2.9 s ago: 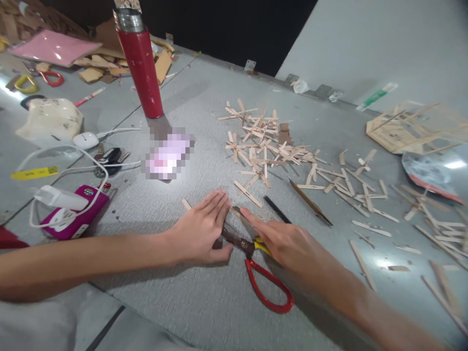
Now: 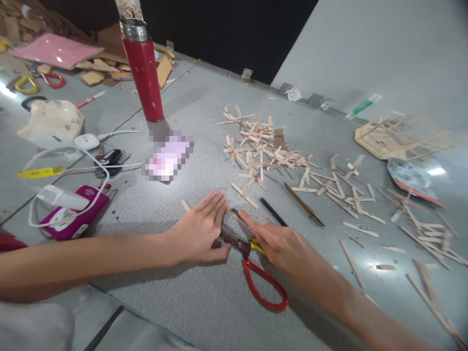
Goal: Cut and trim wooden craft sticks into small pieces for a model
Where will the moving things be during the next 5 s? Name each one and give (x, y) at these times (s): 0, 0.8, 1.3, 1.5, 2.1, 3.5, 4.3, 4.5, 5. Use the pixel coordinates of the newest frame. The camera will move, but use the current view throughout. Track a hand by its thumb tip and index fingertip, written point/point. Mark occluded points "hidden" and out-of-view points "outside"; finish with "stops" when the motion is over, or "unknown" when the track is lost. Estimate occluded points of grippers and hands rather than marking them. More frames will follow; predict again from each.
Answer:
yellow and black utility knife: (253, 231) (258, 229) (252, 217) (256, 222) (259, 227) (257, 232) (258, 227) (259, 227) (284, 229)
left hand: (229, 245)/(225, 205) (230, 245)/(225, 205) (230, 247)/(226, 204) (231, 247)/(226, 205) (230, 243)/(228, 206) (231, 244)/(226, 204) (232, 244)/(225, 204) (231, 244)/(225, 204) (225, 221)/(222, 208)
right hand: (262, 239)/(238, 214) (272, 241)/(238, 217) (270, 224)/(249, 223) (271, 232)/(241, 216) (266, 234)/(238, 214) (272, 243)/(239, 215) (270, 235)/(238, 214) (270, 236)/(239, 215) (276, 227)/(258, 202)

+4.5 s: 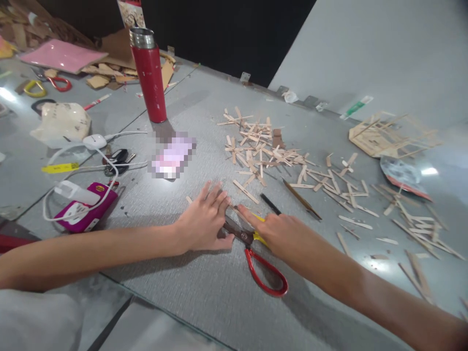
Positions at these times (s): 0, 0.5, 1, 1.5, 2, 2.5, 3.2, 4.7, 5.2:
yellow and black utility knife: (260, 220) (284, 221) (305, 221) (311, 217) (311, 217) (311, 217) (311, 217) (272, 217) (267, 216)
notched wooden craft stick: (232, 207) (231, 210) (228, 201) (268, 224) (262, 225) (258, 230) (257, 222) (231, 203) (229, 209)
left hand: (235, 237)/(228, 199) (229, 216)/(225, 204) (227, 203)/(227, 210) (254, 231)/(254, 241) (247, 235)/(242, 246) (237, 238)/(232, 251) (245, 221)/(238, 237) (219, 193)/(222, 201) (213, 209)/(220, 204)
right hand: (271, 229)/(242, 210) (277, 219)/(260, 197) (302, 222)/(300, 204) (280, 224)/(262, 224) (254, 239)/(254, 234) (244, 241)/(250, 236) (258, 220)/(256, 230) (258, 214)/(256, 219) (260, 219)/(246, 203)

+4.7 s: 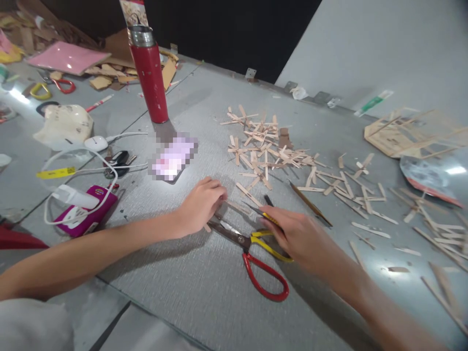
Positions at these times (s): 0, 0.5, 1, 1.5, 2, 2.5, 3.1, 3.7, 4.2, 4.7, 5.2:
yellow and black utility knife: (276, 223) (271, 223) (261, 224) (251, 226) (251, 226) (253, 221) (255, 220) (253, 228) (251, 220) (265, 224) (323, 250)
notched wooden craft stick: (233, 207) (231, 214) (231, 214) (229, 214) (229, 213) (229, 214) (232, 215) (229, 214) (228, 215) (232, 216) (232, 211)
left hand: (220, 196)/(224, 205) (214, 213)/(221, 208) (229, 232)/(225, 207) (230, 233)/(224, 206) (230, 234)/(224, 206) (229, 234)/(224, 207) (232, 242)/(222, 212) (231, 241)/(223, 209) (231, 241)/(223, 208) (232, 241)/(223, 206) (225, 217)/(226, 201)
right hand: (262, 220)/(260, 224) (263, 225)/(248, 208) unknown

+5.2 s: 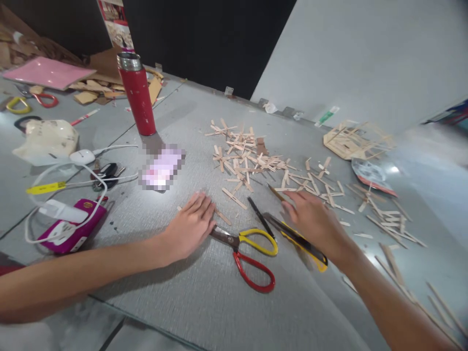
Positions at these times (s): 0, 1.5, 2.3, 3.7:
long brass-colored tweezers: (282, 198) (236, 221) (234, 222) (244, 224)
left hand: (214, 221)/(214, 206) (217, 228)/(217, 209) (224, 252)/(215, 209) (215, 213)/(207, 230)
right hand: (285, 203)/(281, 199) (253, 229)/(228, 212) (240, 225)/(228, 218) (256, 233)/(235, 216)

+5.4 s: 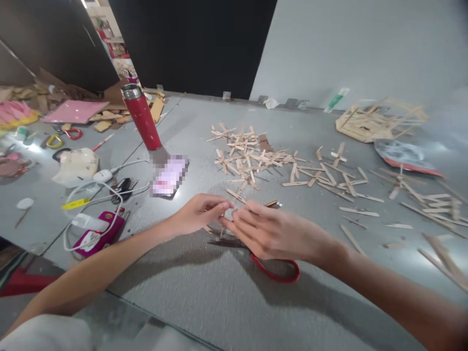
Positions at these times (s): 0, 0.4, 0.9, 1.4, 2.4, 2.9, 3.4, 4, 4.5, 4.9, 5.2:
notched wooden craft stick: (231, 208) (221, 224) (223, 214) (227, 221) (225, 213) (214, 200) (220, 212) (222, 212) (222, 212) (223, 206) (225, 205)
long brass-colored tweezers: (263, 207) (247, 229) (253, 220) (251, 228) (244, 243) (252, 244) (242, 233) (241, 233) (242, 233) (245, 232) (248, 226)
left hand: (230, 205)/(223, 221) (224, 215)/(216, 227) (211, 210)/(212, 222) (212, 226)/(214, 236) (216, 217)/(214, 229) (207, 207)/(205, 218) (209, 212)/(206, 226) (211, 213)/(208, 226) (212, 213)/(208, 228) (213, 211)/(213, 220) (212, 212)/(213, 220)
right hand: (240, 228)/(228, 221) (235, 234)/(234, 229) (247, 222)/(240, 218) (246, 227)/(244, 226) (226, 223)/(229, 239) (236, 218)/(233, 234) (246, 225)/(231, 214) (243, 225)/(231, 213) (246, 223)/(230, 212) (227, 224)/(239, 239) (231, 212)/(235, 229)

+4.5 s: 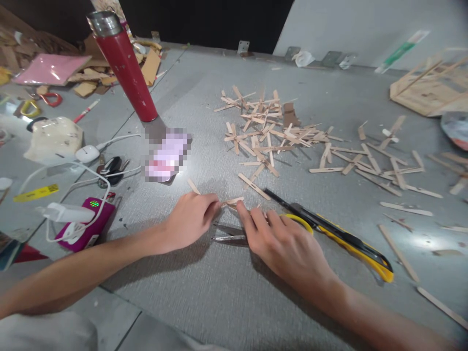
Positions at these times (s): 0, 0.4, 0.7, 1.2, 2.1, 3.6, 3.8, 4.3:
notched wooden craft stick: (230, 202) (233, 196) (236, 196) (243, 205) (235, 200) (234, 190) (237, 196) (236, 206)
long brass-colored tweezers: (254, 230) (261, 232) (268, 229) (278, 223) (268, 224) (263, 226) (287, 247) (314, 281)
left hand: (218, 203)/(212, 220) (219, 202)/(219, 213) (218, 203)/(219, 213) (227, 212)/(224, 222) (223, 214)/(223, 221) (222, 203)/(219, 217) (226, 208)/(221, 225) (226, 212)/(224, 229)
right hand: (261, 220)/(241, 203) (238, 221)/(252, 240) (245, 209)/(249, 230) (263, 216)/(281, 236) (248, 221)/(269, 238) (237, 215)/(254, 239) (258, 213)/(270, 248) (266, 230)/(258, 261)

